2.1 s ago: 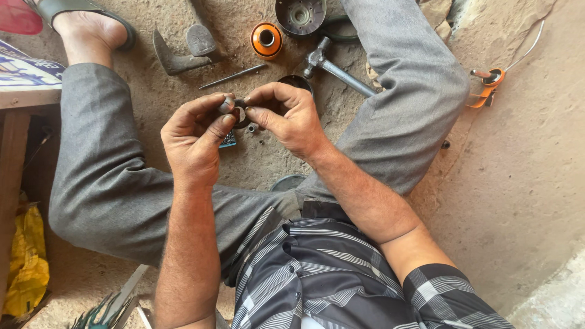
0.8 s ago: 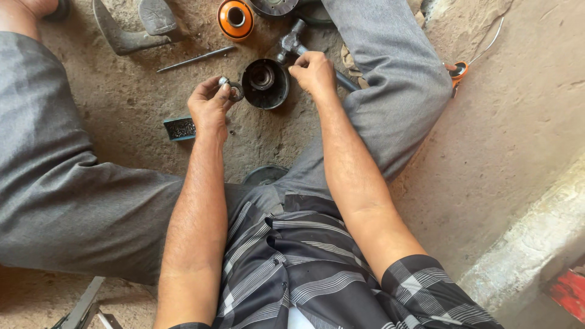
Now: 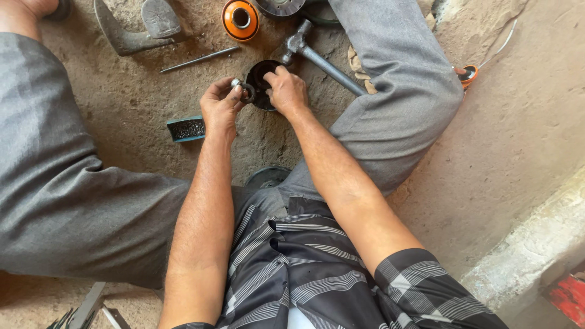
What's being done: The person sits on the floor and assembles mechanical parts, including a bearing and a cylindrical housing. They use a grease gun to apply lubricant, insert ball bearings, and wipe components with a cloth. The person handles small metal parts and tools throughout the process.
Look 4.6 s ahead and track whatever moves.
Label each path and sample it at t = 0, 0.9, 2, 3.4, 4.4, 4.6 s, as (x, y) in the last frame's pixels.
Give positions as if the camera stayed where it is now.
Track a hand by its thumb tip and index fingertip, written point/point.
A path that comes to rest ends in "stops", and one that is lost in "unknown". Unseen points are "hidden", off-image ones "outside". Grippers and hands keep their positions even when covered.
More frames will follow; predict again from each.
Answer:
domed metal cap with centre hole: hidden (292, 97) (288, 77) (296, 77) stops
small silver bearing bush: (236, 83) (262, 97) (253, 92) hidden hidden (256, 90)
left hand: (239, 88)/(234, 78) (264, 96)/(261, 87) (255, 92)/(250, 82) (259, 89)/(259, 75) (261, 97)/(257, 67) (261, 94)/(255, 71)
right hand: (268, 92)/(266, 77) (295, 82)/(294, 72) (289, 85)/(286, 74) (294, 80)/(298, 67) (297, 79)/(300, 65) (299, 79)/(300, 70)

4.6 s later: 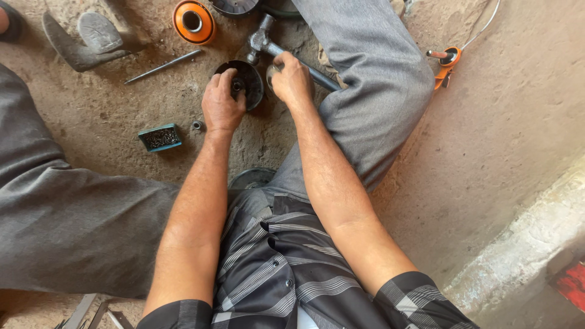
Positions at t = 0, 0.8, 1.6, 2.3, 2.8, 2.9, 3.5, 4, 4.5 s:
black metal cup housing: (239, 86) (227, 89) stops
domed metal cap with centre hole: (272, 73) (269, 94) (267, 102) hidden hidden hidden hidden hidden hidden
left hand: (239, 92)/(230, 69) (208, 101)/(201, 92) (213, 99)/(198, 86) (216, 98)/(207, 90) (221, 101)/(208, 89) (225, 101)/(207, 88) (226, 98)/(205, 85) stops
right hand: (276, 75)/(276, 65) (266, 102)/(276, 86) (248, 84)/(249, 78) (238, 99)/(239, 93) (243, 95)/(241, 89) (243, 94)/(241, 90) (239, 95)/(240, 89) (238, 95)/(233, 81) (234, 96)/(230, 81)

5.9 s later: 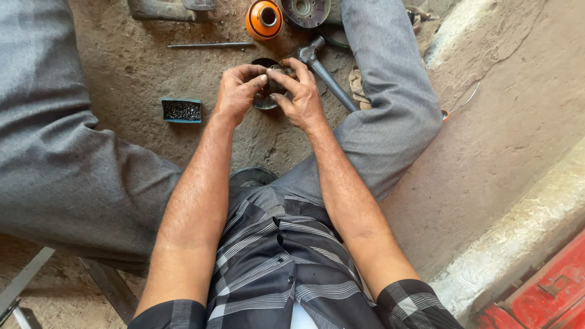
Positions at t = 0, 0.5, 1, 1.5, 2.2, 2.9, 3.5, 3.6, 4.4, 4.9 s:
domed metal cap with centre hole: (277, 80) (272, 77) (271, 78) (270, 64) (271, 98) (266, 85) stops
beige cloth rag: (358, 87) (358, 87) (358, 87) (358, 87) (358, 87) (358, 87) (358, 87) (358, 87) (512, 75) (441, 105)
left hand: (265, 76)/(267, 72) (260, 73)/(265, 71) (258, 69)/(266, 76) (259, 65)/(265, 63) (262, 90)/(266, 93) (246, 87)/(241, 88) (238, 74)/(232, 73) (234, 66)/(228, 64) (283, 66)/(322, 64) (411, 109)/(420, 107)
right hand: (272, 99)/(270, 71) (286, 95)/(279, 87) (266, 100)/(266, 69) (273, 85)/(278, 76) (267, 115)/(279, 82) (260, 100)/(276, 71) (285, 79)/(308, 43) (372, 55)/(389, 35) (524, 93)/(536, 87) (403, 122)/(423, 106)

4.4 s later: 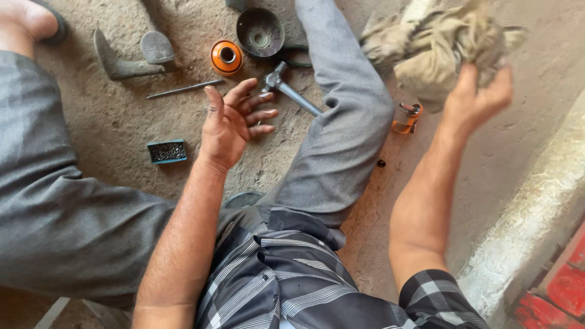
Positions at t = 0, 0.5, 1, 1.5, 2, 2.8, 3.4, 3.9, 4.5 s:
black metal cup housing: (241, 113) (241, 113) (241, 113) (241, 113) (237, 114) (235, 120) (232, 122) (227, 127) (221, 128)
domed metal cap with centre hole: (240, 114) (240, 114) (240, 114) (240, 114) (240, 114) (235, 121) (235, 126) (233, 131) (226, 131)
beige cloth rag: (443, 50) (350, 88) (375, 73) (399, 26) (373, 23) stops
left hand: (208, 90)/(255, 81) (329, 101)/(344, 98) (286, 107)/(323, 95) (213, 111)/(205, 104) (217, 118)/(209, 103) (228, 128)/(200, 100) (226, 134)/(194, 101) (221, 136)/(188, 105) (211, 131)/(185, 104)
right hand: (461, 65)/(471, 56) (327, 115)/(342, 96) (366, 96)/(385, 76) outside (256, 96)/(266, 84) (246, 122)/(249, 92) (245, 124)/(247, 94) (244, 130)/(246, 101) (236, 138)/(240, 103)

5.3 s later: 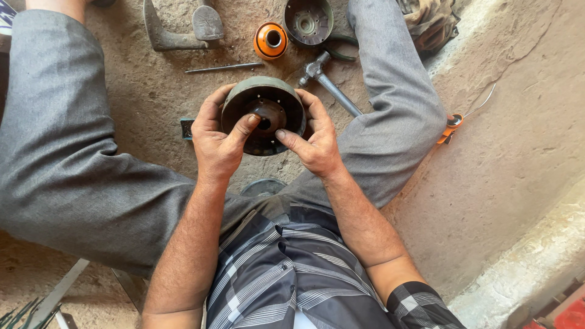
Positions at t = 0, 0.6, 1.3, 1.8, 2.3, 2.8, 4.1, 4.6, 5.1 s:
black metal cup housing: (263, 116) (261, 115) (239, 91) (212, 89) (219, 95) stops
dark metal cup housing with greenish centre: (308, 21) (308, 21) (308, 21) (308, 21) (308, 21) (308, 21) (330, 18) (316, 67) (272, 99)
domed metal cap with centre hole: (265, 119) (263, 116) (240, 91) (210, 89) (219, 95) stops
small steel bearing bush: hidden hidden (242, 128) (242, 128) (242, 128) (242, 128) (269, 113) (256, 90) (236, 89)
left hand: (258, 118)/(237, 89) (254, 112)/(236, 88) (221, 120)/(206, 105) (208, 134)/(193, 122) (200, 120)/(181, 112) (225, 123)/(218, 107) (274, 114)/(275, 108) (254, 88)/(259, 87) (239, 95)/(237, 84)
right hand: (278, 134)/(291, 93) (279, 128)/(286, 93) (250, 99)/(257, 78) (217, 99)/(227, 75) (255, 102)/(261, 90) (490, 117)/(497, 116) (330, 53)/(341, 34) (316, 93)/(321, 85) (288, 116)/(289, 105)

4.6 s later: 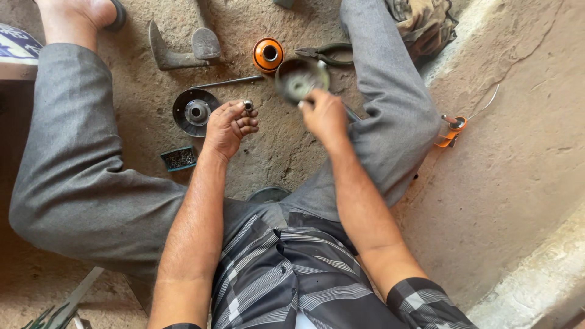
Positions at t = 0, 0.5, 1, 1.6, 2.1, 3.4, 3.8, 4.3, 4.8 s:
dark metal cup housing with greenish centre: (302, 82) (260, 114) stops
small steel bearing bush: (247, 106) (230, 107) (225, 106) (282, 134) (350, 167) hidden hidden hidden hidden
beige cloth rag: (424, 26) hidden hidden hidden hidden (492, 81) (392, 96) (385, 94) (380, 95)
small wire coil spring: hidden hidden hidden (427, 158) (397, 173) (346, 137) (366, 162) (354, 149) (349, 153)
left hand: (240, 104)/(245, 103) (229, 112)/(228, 102) (235, 112)/(224, 103) (253, 116)/(249, 114) (388, 177)/(389, 163) (335, 131)/(344, 122) (355, 164)/(360, 149) (341, 139)/(348, 135) (350, 157)/(351, 141)
right hand: (301, 106)/(307, 99) (276, 130)/(277, 119) (448, 156)/(454, 153) (417, 157)/(431, 149) (391, 181)/(415, 167) (521, 172)/(517, 154) (387, 187)/(379, 173) (378, 177)/(381, 167) (341, 188)/(365, 185)

